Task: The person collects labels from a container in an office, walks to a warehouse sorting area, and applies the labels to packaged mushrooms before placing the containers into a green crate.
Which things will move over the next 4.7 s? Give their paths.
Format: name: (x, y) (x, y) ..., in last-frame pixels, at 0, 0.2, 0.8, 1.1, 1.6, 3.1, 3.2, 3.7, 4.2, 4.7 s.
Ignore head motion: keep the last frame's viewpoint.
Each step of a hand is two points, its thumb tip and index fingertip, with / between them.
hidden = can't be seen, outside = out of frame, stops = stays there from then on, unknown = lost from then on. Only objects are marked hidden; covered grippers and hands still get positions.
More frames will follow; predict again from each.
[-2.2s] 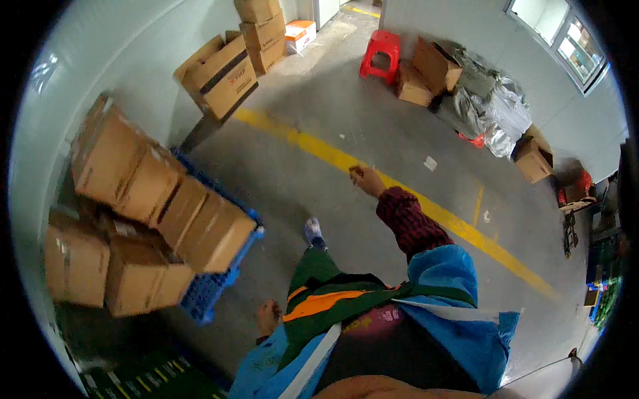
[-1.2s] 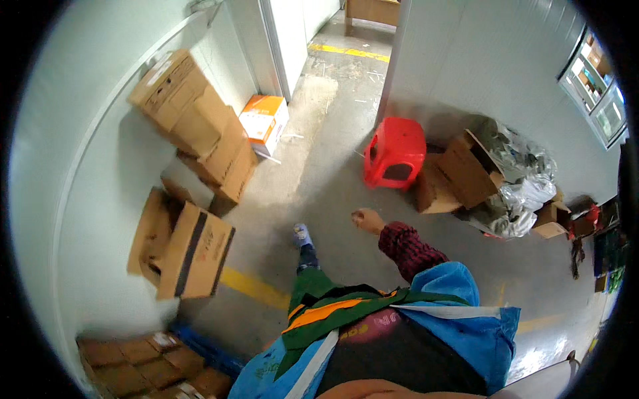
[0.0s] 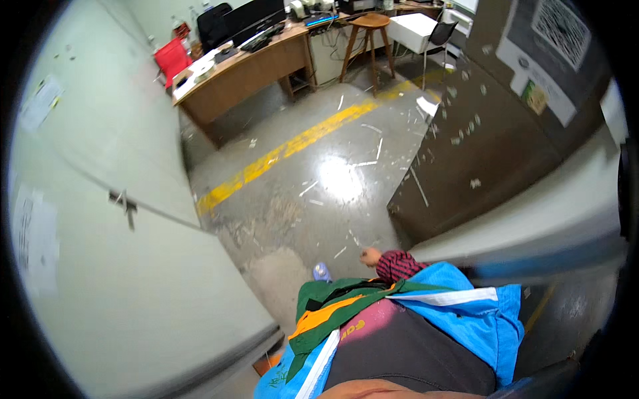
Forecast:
green and white label roll: hidden hidden hidden hidden hidden (416, 44) (415, 42) (418, 28) (422, 29) (433, 41)
left hand: (300, 331)/(303, 335) (242, 238)/(244, 244) (294, 139)/(292, 148) (328, 77)/(330, 91) (378, 83)/(374, 86) (424, 48)/(425, 52) (424, 48)/(425, 52) (419, 40)/(419, 43) stops
right hand: (361, 260)/(362, 259) (372, 241)/(375, 248) (367, 187)/(368, 191) (392, 131)/(393, 134) (437, 78)/(431, 77) (416, 42)/(415, 42) (416, 41)/(415, 42) (419, 27)/(417, 28) (423, 27)/(421, 30) (410, 32)/(408, 31)

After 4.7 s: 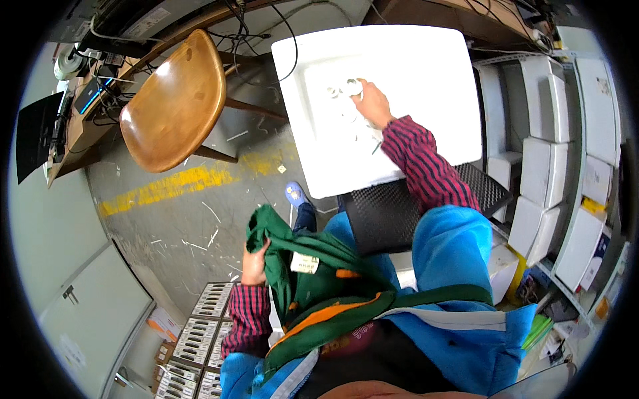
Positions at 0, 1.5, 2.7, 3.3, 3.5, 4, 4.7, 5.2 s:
green and white label roll: (305, 263) (311, 252) (309, 246) (311, 248) hidden hidden hidden hidden
green and white label roll: (354, 88) (302, 271) (299, 268) (296, 265) hidden hidden hidden hidden
green and white label roll: (333, 93) (331, 94) (341, 102) (288, 237) (286, 262) (302, 269) stops
left hand: (267, 240)/(264, 234) (279, 233)/(279, 233) (279, 222)/(281, 220) (274, 214)/(276, 209) (273, 218)/(274, 216) (297, 253)/(299, 248) (289, 243)/(291, 237) (287, 241)/(290, 235)
right hand: (353, 98)/(356, 85) (329, 101)/(328, 88) (346, 103)/(331, 106) (304, 227)/(300, 226) (298, 249)/(298, 247) (351, 109)/(345, 105) (351, 113)/(343, 105) (348, 119)/(335, 126)

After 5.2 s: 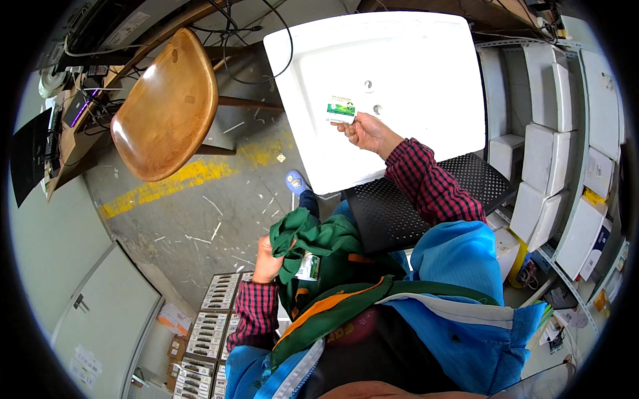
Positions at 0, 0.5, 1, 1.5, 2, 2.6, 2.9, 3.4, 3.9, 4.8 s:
green and white label roll: (340, 110) (347, 101) (298, 268) hidden hidden hidden hidden hidden hidden hidden
green and white label roll: (378, 110) (378, 110) (378, 110) (378, 110) (366, 115) (346, 132) (337, 145) (311, 275) (315, 268) hidden
green and white label roll: (355, 129) (355, 129) (355, 129) (355, 129) (355, 129) (355, 129) (355, 129) (355, 129) (358, 125) (305, 273)
left hand: (292, 242)/(295, 236) (295, 238)/(297, 231) (276, 216)/(277, 212) (313, 274)/(317, 267) (304, 266)/(308, 259) (297, 259)/(298, 251) (281, 244)/(284, 239) (296, 257)/(298, 248) (295, 252)/(291, 244) (294, 243)/(291, 234)
right hand: (347, 112)/(335, 120) (351, 106)/(340, 117) (315, 258)/(324, 259) (355, 192)/(358, 191) (374, 113)/(367, 106) (351, 127)/(339, 114) (341, 145)/(327, 130) (317, 265)/(324, 259) (360, 124)/(355, 116) (311, 271)/(318, 265)

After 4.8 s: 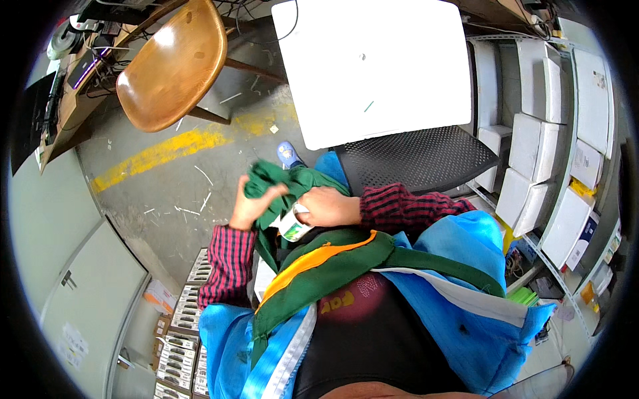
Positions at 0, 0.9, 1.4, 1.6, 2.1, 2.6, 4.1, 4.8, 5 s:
green and white label roll: hidden (329, 204) (328, 211) (325, 212) (329, 209) (333, 204) (319, 230) (214, 257) (184, 266)
green and white label roll: (294, 224) (310, 231) (307, 232) (306, 235) (310, 234) (316, 231) (307, 244) (225, 258) (198, 268)
green and white label roll: (364, 104) (363, 100) (355, 94) (358, 94) (364, 90) (358, 92) hidden hidden hidden
small white label roll: (362, 57) (362, 57) (362, 57) (362, 57) (362, 57) (361, 62) (361, 95) hidden hidden
left hand: (285, 188)/(282, 181) (312, 208)/(300, 203) (307, 205)/(299, 203) (306, 207)/(298, 205) (309, 209)/(299, 209) (313, 205)/(305, 205) (303, 214)/(300, 210) (195, 251)/(195, 250) (171, 262)/(174, 261)
right hand: (300, 219)/(307, 215) (361, 102)/(363, 94) (359, 99)/(356, 95) (360, 99)/(359, 96) (361, 89)/(365, 85) (362, 60)/(360, 61) (360, 86)/(365, 93) (223, 217)/(214, 201) (190, 235)/(182, 224)

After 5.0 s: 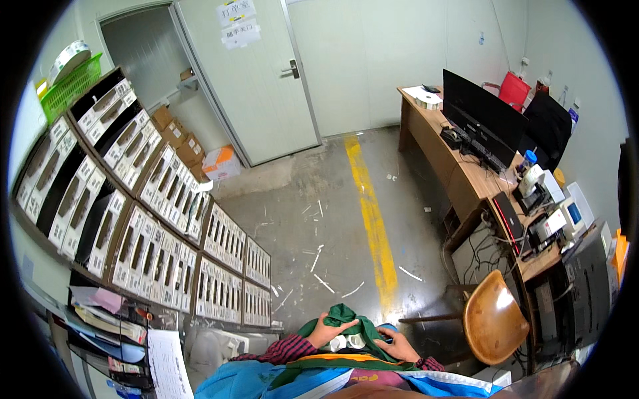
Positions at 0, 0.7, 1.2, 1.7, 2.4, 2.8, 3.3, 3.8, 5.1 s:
left hand: (355, 324)/(352, 323) (330, 199)/(327, 199) (278, 135)/(279, 139) (229, 130)/(229, 140) (165, 166)/(166, 170) (132, 192)/(133, 196) (99, 225)/(101, 228) (80, 257)/(82, 259) (59, 315)/(60, 316)
right hand: (375, 343)/(377, 330) (340, 216)/(336, 206) (286, 154)/(288, 151) (244, 143)/(238, 147) (174, 169)/(172, 173) (143, 195)/(143, 203) (106, 227)/(106, 231) (89, 258)/(90, 263) (65, 316)/(66, 318)

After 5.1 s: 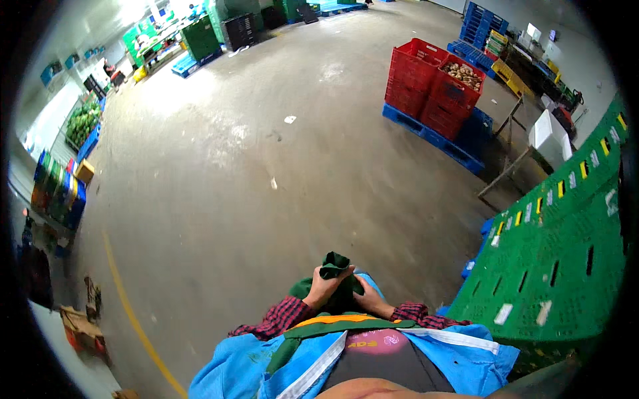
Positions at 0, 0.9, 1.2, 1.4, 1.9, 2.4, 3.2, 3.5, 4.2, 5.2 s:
left hand: (351, 270)/(346, 272) (352, 48)/(350, 50) (360, 30)/(358, 31) (366, 22)/(364, 23) (381, 10)/(379, 12) (383, 3)/(383, 4) outside outside outside outside
right hand: (349, 293)/(352, 275) (351, 73)/(352, 70) (359, 50)/(359, 50) (365, 40)/(366, 40) (379, 22)/(380, 22) (385, 13)/(383, 13) (388, 3)/(388, 3) (390, 2)/(390, 2) outside outside

